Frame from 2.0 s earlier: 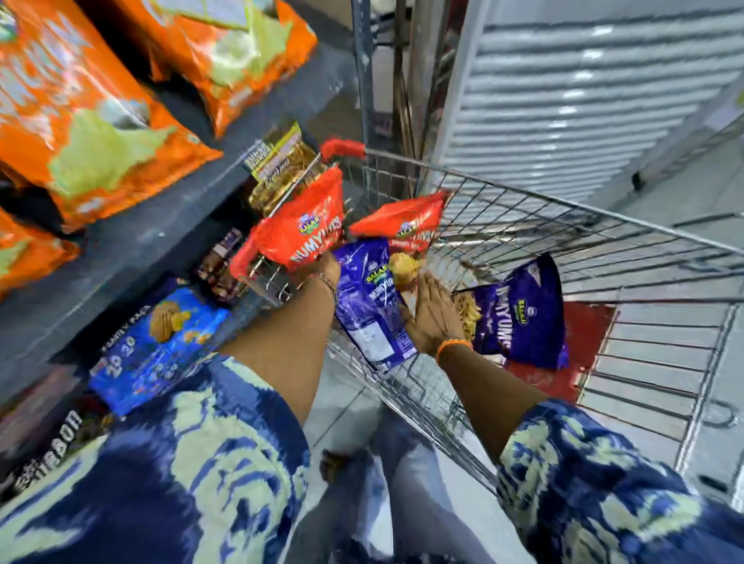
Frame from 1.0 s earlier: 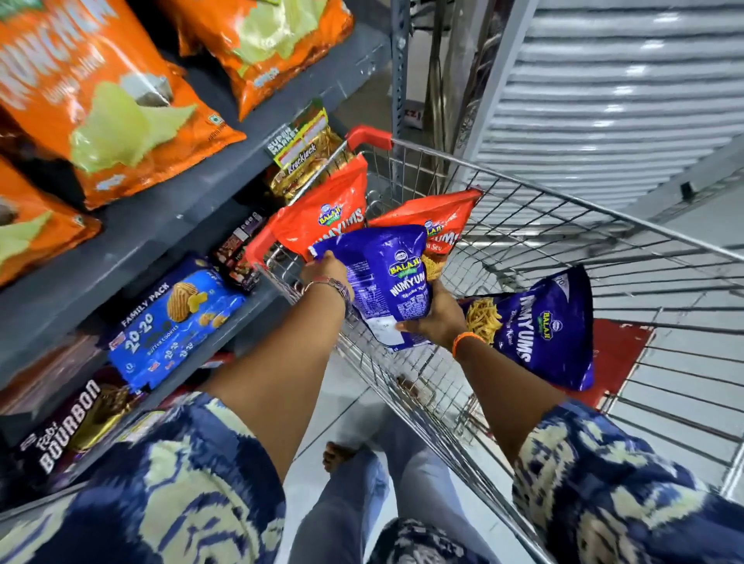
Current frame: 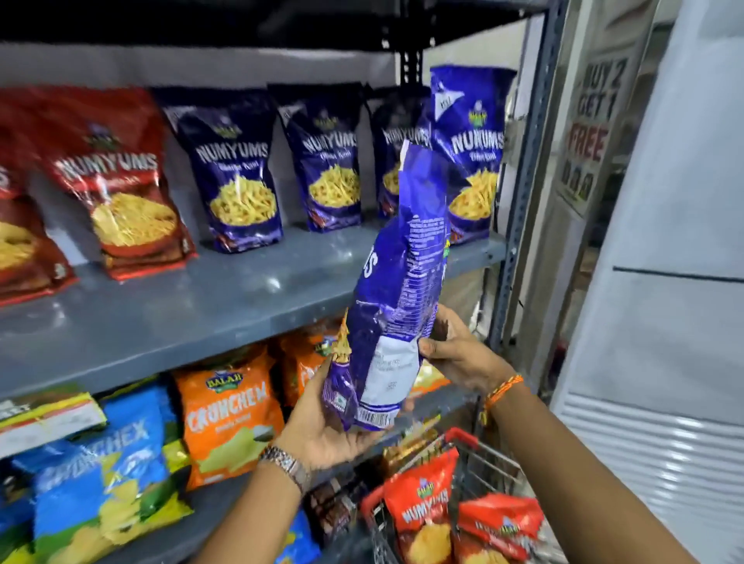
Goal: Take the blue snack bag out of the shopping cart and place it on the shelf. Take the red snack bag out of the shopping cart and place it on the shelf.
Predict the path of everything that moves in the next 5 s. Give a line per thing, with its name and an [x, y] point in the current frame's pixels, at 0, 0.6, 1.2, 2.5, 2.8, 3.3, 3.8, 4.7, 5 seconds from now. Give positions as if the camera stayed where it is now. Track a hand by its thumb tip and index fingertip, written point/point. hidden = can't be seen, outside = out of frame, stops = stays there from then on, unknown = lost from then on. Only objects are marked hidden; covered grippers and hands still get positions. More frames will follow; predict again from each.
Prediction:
blue Numyums snack bag: [389, 297] [232, 108] [220, 153] [101, 163] stops
red Numyums snack bag: [496, 533] [496, 533] [496, 533] [496, 533] [496, 533] [498, 526] [492, 525] [422, 420] [287, 324]
left hand: [339, 350]/[388, 374] [271, 243]/[261, 215] [273, 249]/[236, 254] [385, 360]/[375, 341] [437, 452]/[432, 455] [485, 526]/[470, 518] [465, 481]/[462, 487] [379, 358]/[384, 355] [184, 194]/[179, 185]
right hand: [400, 336]/[388, 307] [317, 190]/[311, 158] [267, 217]/[282, 179] [459, 376]/[472, 346] [512, 508]/[527, 488] outside outside/[503, 563] [430, 506]/[434, 457] [319, 407]/[329, 344]

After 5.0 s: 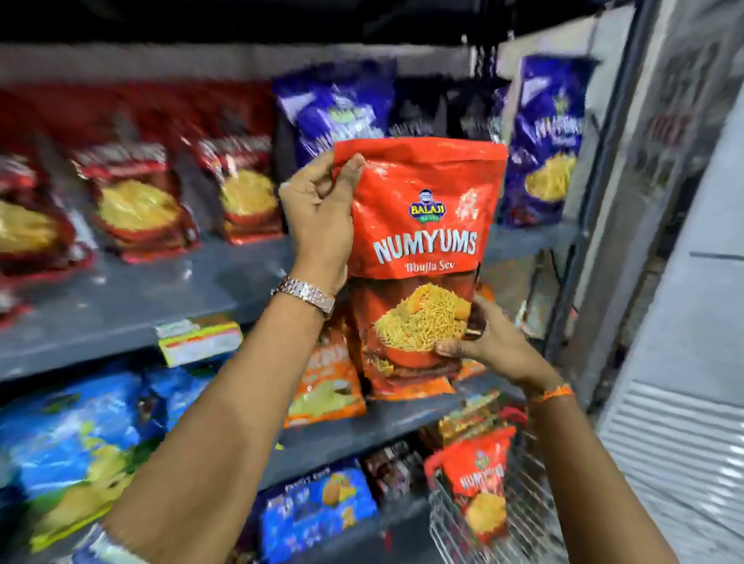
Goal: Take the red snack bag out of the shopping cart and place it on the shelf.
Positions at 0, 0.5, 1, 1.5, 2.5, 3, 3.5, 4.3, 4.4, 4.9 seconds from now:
red Numyums snack bag: [418, 265] [213, 166] [223, 167] [226, 167] [216, 152] stops
red Numyums snack bag: [479, 484] [479, 484] [479, 484] [479, 484] [479, 484] [480, 474] [472, 492] [491, 458] [490, 443] [378, 278]
left hand: [352, 158]/[354, 150] [132, 68]/[126, 56] [152, 83]/[150, 81] [152, 96]/[133, 86] [478, 371]/[476, 352] [464, 452]/[461, 435] [462, 453]/[456, 449] [475, 409]/[471, 407] [473, 387]/[466, 385] [333, 181]/[316, 184]
right hand: [426, 345]/[431, 297] [259, 255]/[295, 223] [259, 240]/[290, 215] [268, 246]/[304, 212] [542, 420]/[564, 396] [520, 497]/[527, 496] [498, 521]/[492, 501] [505, 501]/[505, 471] [497, 480]/[500, 451] [392, 351]/[400, 322]

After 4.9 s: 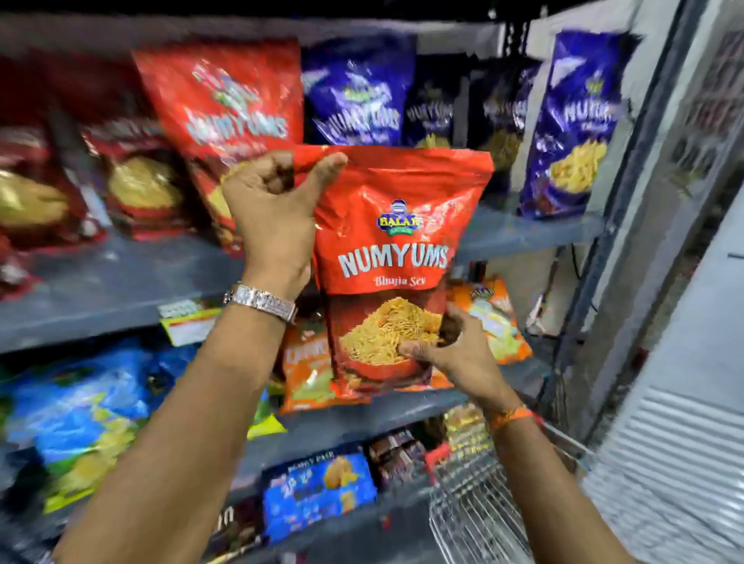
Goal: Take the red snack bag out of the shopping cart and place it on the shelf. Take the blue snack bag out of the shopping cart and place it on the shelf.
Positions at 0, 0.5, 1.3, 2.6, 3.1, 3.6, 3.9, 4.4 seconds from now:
red Numyums snack bag: [389, 270] [65, 128] [24, 152] hidden hidden hidden hidden hidden
left hand: [345, 167]/[327, 170] outside outside [504, 359]/[518, 334] outside/[604, 549] outside outside outside/[609, 563]
right hand: [400, 346]/[410, 317] [164, 243]/[236, 226] [110, 230]/[172, 231] [558, 442]/[593, 429] outside outside outside outside

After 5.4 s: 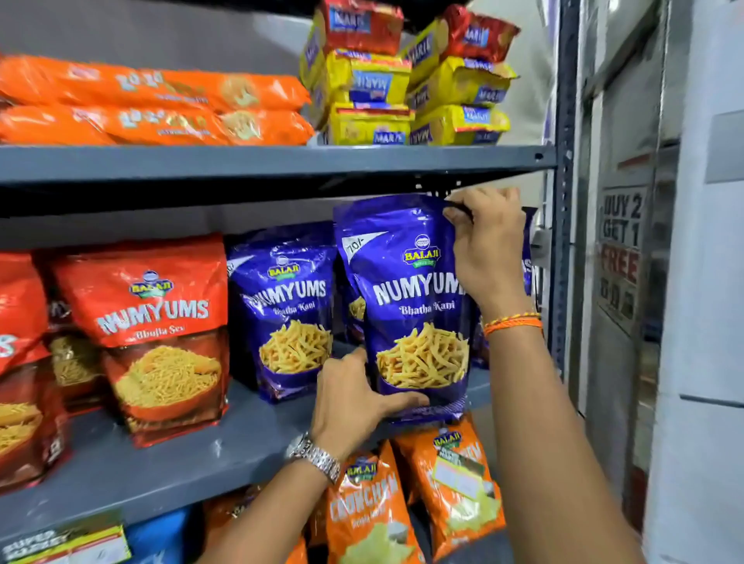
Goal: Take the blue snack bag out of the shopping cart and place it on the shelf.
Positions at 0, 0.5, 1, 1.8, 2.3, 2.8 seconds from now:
blue Numyums snack bag: [287, 312] [287, 312] [287, 312] [301, 319] stops
red Numyums snack bag: [21, 372] [21, 372] [21, 372] [21, 372] [21, 372] outside
blue Numyums snack bag: [409, 308] [387, 301] [392, 298] [406, 298] stops
left hand: [429, 399]/[379, 378] [411, 361]/[363, 352] [319, 366]/[275, 348] [328, 377]/[264, 357] [289, 386]/[226, 352] outside
right hand: [458, 207]/[448, 204] [467, 278]/[488, 254] [374, 362]/[437, 321] [379, 368]/[447, 314] [376, 362]/[450, 318] [153, 431]/[237, 357]

